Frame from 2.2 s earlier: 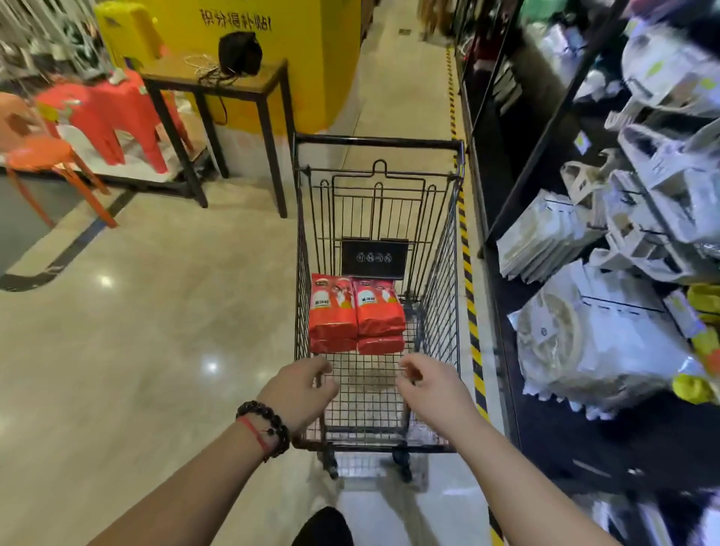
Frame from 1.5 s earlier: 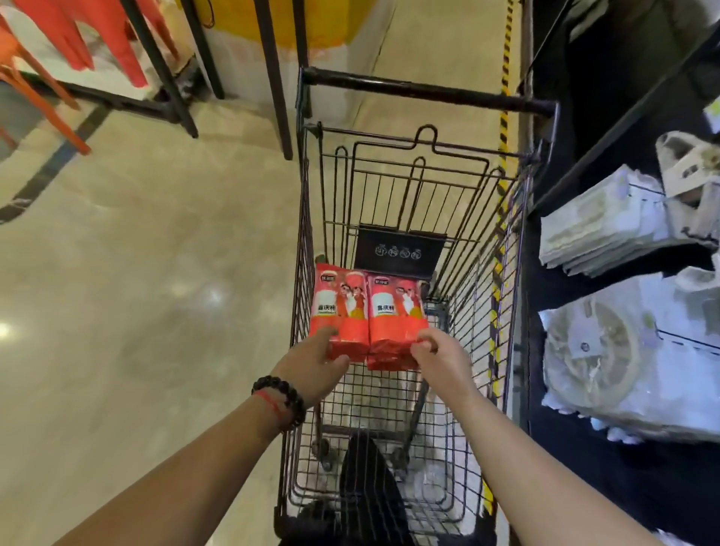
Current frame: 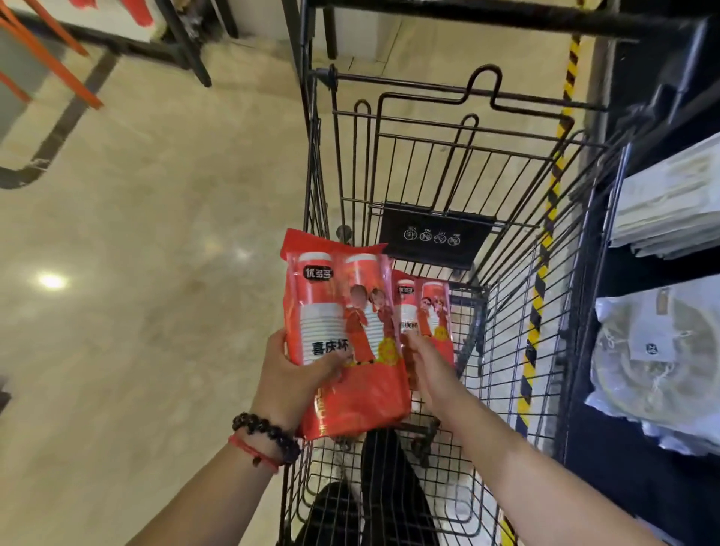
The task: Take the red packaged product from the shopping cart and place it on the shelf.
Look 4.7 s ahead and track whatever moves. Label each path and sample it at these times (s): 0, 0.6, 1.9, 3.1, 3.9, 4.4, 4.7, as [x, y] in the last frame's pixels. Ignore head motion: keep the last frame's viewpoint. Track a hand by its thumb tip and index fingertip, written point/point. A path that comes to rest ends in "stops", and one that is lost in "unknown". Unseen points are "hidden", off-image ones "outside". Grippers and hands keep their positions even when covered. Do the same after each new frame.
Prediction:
red pack of paper cups: [347, 335] [285, 343] outside hidden hidden hidden hidden
red pack of paper cups: hidden [363, 294] outside hidden hidden hidden hidden
left hand: [346, 361]/[310, 331] [302, 382]/[251, 337] outside unknown
right hand: [399, 325]/[384, 333] [360, 309]/[385, 309] outside unknown

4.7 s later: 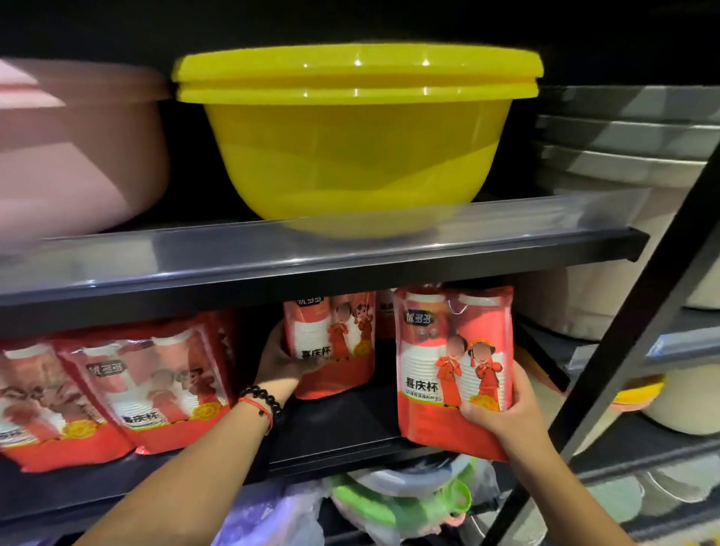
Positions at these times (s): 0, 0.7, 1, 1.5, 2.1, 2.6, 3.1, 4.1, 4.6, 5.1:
red pack of paper cups: [454, 369] [422, 325] [418, 323] [416, 323] [417, 323] [417, 323] [417, 323] hidden hidden hidden
left hand: [334, 362]/[304, 328] [324, 354]/[313, 325] [326, 350]/[309, 321] [323, 351]/[306, 322] [296, 391]/[295, 382] outside outside unknown
right hand: [460, 411]/[482, 359] [427, 349]/[436, 315] [432, 346]/[428, 309] [429, 345]/[425, 316] [439, 364]/[444, 356] [393, 526]/[390, 504] outside unknown

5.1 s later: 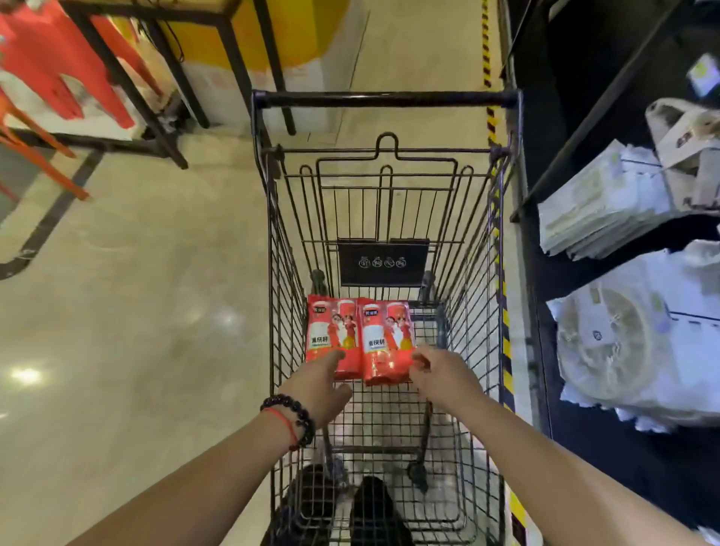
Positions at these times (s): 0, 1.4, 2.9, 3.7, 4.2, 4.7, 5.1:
red pack of paper cups: [387, 340] [362, 357] [302, 375] [335, 351] [465, 466] outside hidden
red pack of paper cups: [334, 335] [334, 335] [389, 360] [471, 493] outside hidden hidden
left hand: [350, 384]/[348, 348] [364, 338]/[329, 317] [304, 378]/[277, 351] [267, 409]/[293, 345] outside unknown
right hand: [410, 366]/[408, 359] [364, 363]/[365, 355] [377, 372]/[410, 359] outside unknown

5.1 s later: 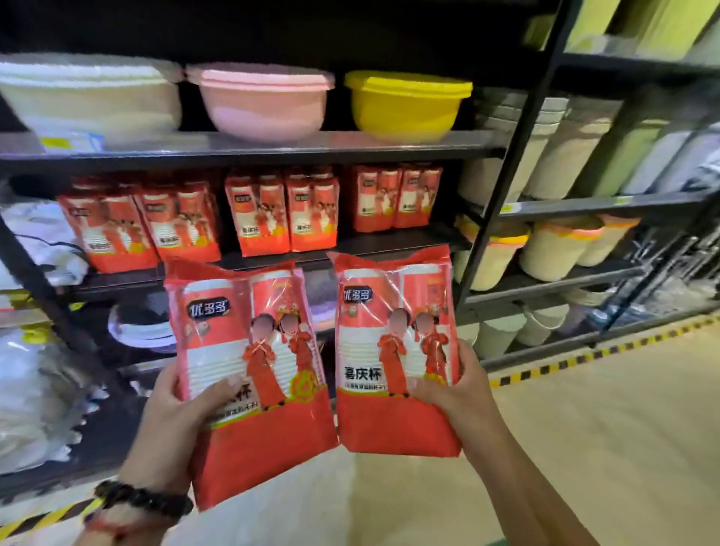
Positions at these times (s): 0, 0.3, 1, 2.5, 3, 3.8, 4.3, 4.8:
red pack of paper cups: [253, 377] [314, 311] [369, 215] [385, 209] [383, 211] [383, 216] [383, 215] [386, 209]
red pack of paper cups: [396, 352] [434, 295] [442, 198] [458, 183] [435, 188] [427, 201] [431, 195] [431, 195]
left hand: [242, 387]/[229, 351] [309, 321]/[288, 298] [367, 220]/[349, 217] [378, 228]/[374, 227] [375, 226]/[373, 227] [375, 233]/[374, 232] [378, 231]/[374, 231] [379, 226]/[375, 227]
right hand: [406, 391]/[424, 342] [440, 335]/[455, 306] [449, 237]/[460, 231] [457, 219]/[455, 209] [439, 207]/[432, 208] [433, 226]/[431, 219] [444, 228]/[447, 215] [392, 231]/[394, 219]

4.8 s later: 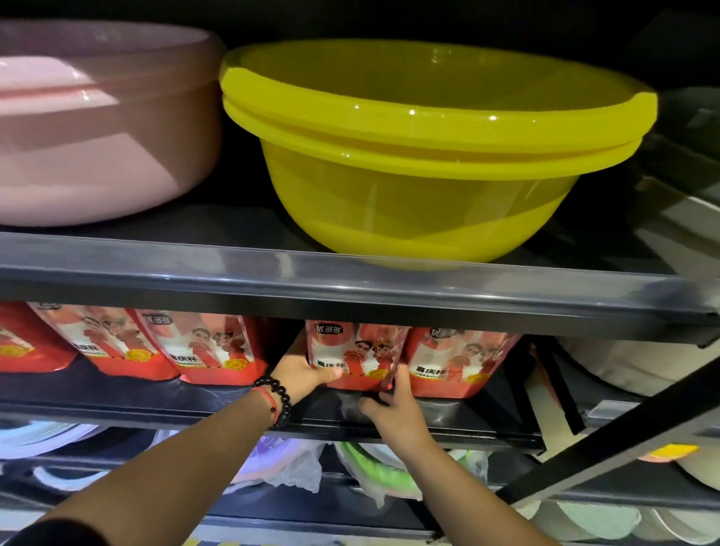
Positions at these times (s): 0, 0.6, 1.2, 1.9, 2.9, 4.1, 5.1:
red pack of paper cups: [353, 352] [349, 350] [341, 352] [337, 351] [337, 353] [337, 353] [345, 344]
left hand: [342, 373]/[335, 372] [338, 367]/[321, 362] [333, 371]/[319, 363] [320, 387]/[318, 365] [434, 395]/[416, 373] [424, 379]/[408, 382] [334, 365]/[316, 355]
right hand: [358, 401]/[374, 366] [348, 376]/[356, 376] [343, 375]/[353, 380] [353, 381]/[365, 375] [458, 393]/[462, 375] [454, 389]/[449, 384] [351, 394]/[364, 379]

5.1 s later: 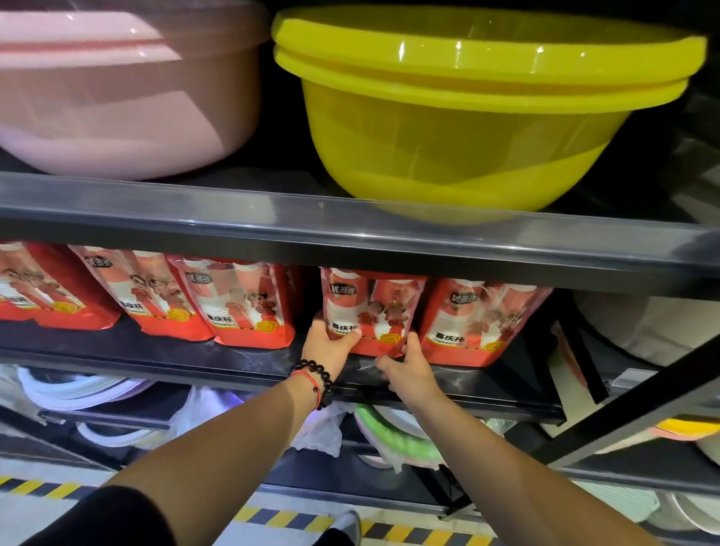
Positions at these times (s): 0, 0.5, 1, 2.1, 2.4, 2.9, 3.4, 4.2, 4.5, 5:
red pack of paper cups: [236, 303] [236, 303] [236, 303] [250, 304] [255, 306] [249, 306] stops
left hand: [359, 330]/[341, 321] [359, 328]/[342, 333] [238, 335]/[223, 331] [237, 330]/[228, 330] [248, 333]/[231, 331] [237, 343]/[229, 343] [151, 332]/[139, 317] [156, 324]/[145, 309] [156, 323]/[144, 310] [143, 318]/[149, 321]
right hand: [376, 358]/[388, 345] [371, 360]/[399, 333] [282, 364]/[300, 338] [258, 343]/[280, 331] [266, 335]/[288, 328] [270, 341]/[290, 338] [176, 341]/[213, 321] [173, 321]/[188, 318] [173, 326]/[193, 318] [177, 332]/[206, 322]

